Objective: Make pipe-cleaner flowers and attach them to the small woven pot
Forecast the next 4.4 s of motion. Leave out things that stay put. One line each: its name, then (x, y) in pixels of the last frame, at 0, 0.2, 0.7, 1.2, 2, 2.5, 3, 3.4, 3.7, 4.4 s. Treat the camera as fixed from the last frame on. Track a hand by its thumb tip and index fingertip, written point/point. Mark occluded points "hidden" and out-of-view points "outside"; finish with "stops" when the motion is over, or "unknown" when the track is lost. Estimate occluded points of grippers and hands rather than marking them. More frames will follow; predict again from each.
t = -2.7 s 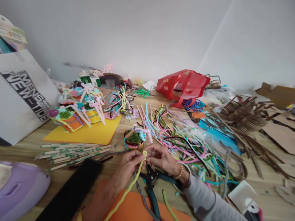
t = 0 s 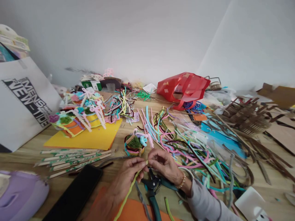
yellow pipe cleaner: (134, 180) (132, 184) (148, 164) (148, 166) (139, 188) (151, 181) (159, 173) (155, 171) (172, 164) (136, 144)
left hand: (148, 163)/(148, 164) (148, 164)/(147, 166) (146, 168)/(148, 175) (145, 169)/(146, 175) (151, 165)/(149, 173) (149, 158)/(146, 160) (147, 153)/(143, 157) (146, 157)/(142, 159) (148, 160)/(146, 165) (144, 171)/(150, 170)
right hand: (149, 161)/(149, 163) (149, 162)/(149, 164) (148, 160)/(150, 163) (147, 163)/(150, 165) (151, 161)/(151, 163) (155, 168)/(151, 169) (154, 165)/(153, 162) (153, 171)/(147, 168) (154, 161)/(151, 161) (150, 162)/(147, 166)

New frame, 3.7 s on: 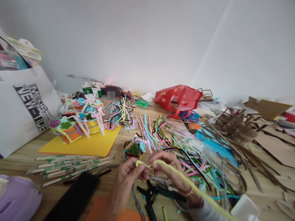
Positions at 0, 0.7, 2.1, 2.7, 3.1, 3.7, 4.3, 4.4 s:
yellow pipe cleaner: (171, 168) (137, 149) (142, 182) (143, 184) (143, 187) (144, 172) (145, 192) (149, 191)
left hand: (148, 164)/(146, 171) (144, 177)/(150, 175) (152, 171)/(147, 183) (152, 170)/(149, 178) (152, 176)/(149, 186) (148, 173)/(146, 183) (153, 178)/(151, 183) (154, 178)/(154, 183)
right hand: (154, 166)/(151, 165) (150, 167)/(147, 171) (150, 170)/(147, 174) (150, 169)/(150, 171) (151, 172)/(150, 175) (147, 167)/(151, 175) (150, 175)/(151, 178) (151, 175)/(151, 176)

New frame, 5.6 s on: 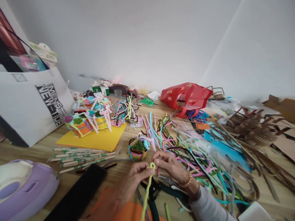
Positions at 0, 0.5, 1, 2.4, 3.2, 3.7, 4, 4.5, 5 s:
yellow pipe cleaner: (149, 184) (161, 175) (159, 153) (145, 163) (144, 174) (148, 166) (149, 168) (142, 177) (143, 170)
left hand: (155, 169)/(156, 175) (148, 163)/(146, 163) (153, 169)/(153, 171) (146, 164)/(145, 170) (150, 165)/(148, 173) (148, 167)/(151, 172) (150, 168)/(150, 173) (150, 170)/(149, 173) (148, 164)/(146, 167)
right hand: (154, 161)/(153, 164) (151, 173)/(153, 166) (155, 159)/(154, 160) (152, 166)/(147, 167) (151, 160)/(150, 166) (150, 162)/(155, 173) (150, 164)/(153, 171) (151, 167)/(151, 171) (154, 164)/(154, 165)

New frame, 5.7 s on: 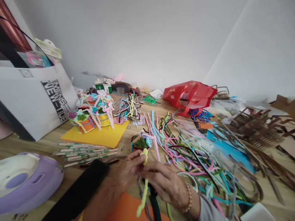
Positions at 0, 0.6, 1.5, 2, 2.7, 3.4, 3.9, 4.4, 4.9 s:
yellow pipe cleaner: (146, 162) (152, 159) (150, 160) (149, 159) (150, 165) (150, 161) (151, 166) (153, 167) (153, 164)
left hand: (147, 158)/(146, 156) (151, 161)/(150, 166) (149, 164)/(154, 165) (152, 162)/(150, 167) (152, 162)/(150, 166) (149, 164)/(152, 165) (154, 166)/(149, 171) (157, 167)/(153, 173) (156, 164)/(151, 170)
right hand: (151, 179)/(142, 178) (158, 156)/(154, 157) (153, 158)/(151, 159) (154, 159)/(149, 162) (157, 159)/(153, 163) (154, 158)/(156, 171) (155, 166)/(156, 171) (157, 165)/(157, 169) (158, 160)/(158, 168)

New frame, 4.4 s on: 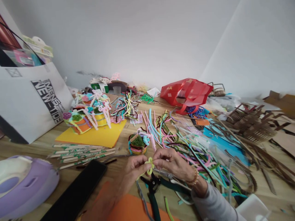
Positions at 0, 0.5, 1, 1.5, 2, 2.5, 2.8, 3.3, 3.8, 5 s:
yellow pipe cleaner: (150, 165) (150, 162) (150, 159) (151, 160) (148, 160) (146, 154) (148, 156) (146, 157) (149, 158) (147, 160)
left hand: (154, 164)/(151, 171) (153, 162)/(149, 168) (151, 161)/(150, 161) (152, 163)/(152, 163) (147, 159)/(147, 161) (143, 155)/(139, 154) (144, 159)/(142, 156) (145, 157)/(143, 154) (149, 160)/(148, 161) (150, 160)/(145, 164)
right hand: (154, 163)/(154, 166) (156, 158)/(155, 165) (149, 172)/(149, 164) (150, 169)/(148, 169) (150, 177)/(151, 166) (159, 159)/(154, 151) (157, 154)/(152, 155) (155, 155)/(150, 161) (154, 154)/(149, 151) (150, 159)/(151, 164)

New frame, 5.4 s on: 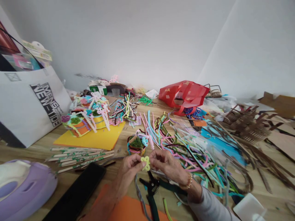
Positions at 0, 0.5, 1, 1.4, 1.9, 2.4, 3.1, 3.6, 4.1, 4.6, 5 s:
yellow pipe cleaner: (146, 163) (146, 163) (144, 163) (146, 160) (145, 161) (147, 163) (145, 161) (145, 161) (147, 159) (148, 159) (151, 159)
left hand: (148, 162)/(145, 166) (149, 162)/(148, 164) (148, 160)/(147, 165) (145, 159)/(144, 163) (147, 159)/(144, 165) (147, 162)/(146, 168) (147, 159)/(146, 164) (149, 160)/(146, 167) (149, 159)/(148, 163) (150, 163)/(148, 163) (148, 162)/(150, 159)
right hand: (149, 160)/(150, 165) (149, 159)/(149, 163) (148, 161)/(148, 163) (150, 154)/(151, 168) (150, 158)/(151, 166) (148, 162)/(149, 164) (148, 163)/(148, 165) (148, 164)/(151, 168) (151, 160)/(151, 164) (149, 162)/(149, 162) (152, 158)/(152, 158)

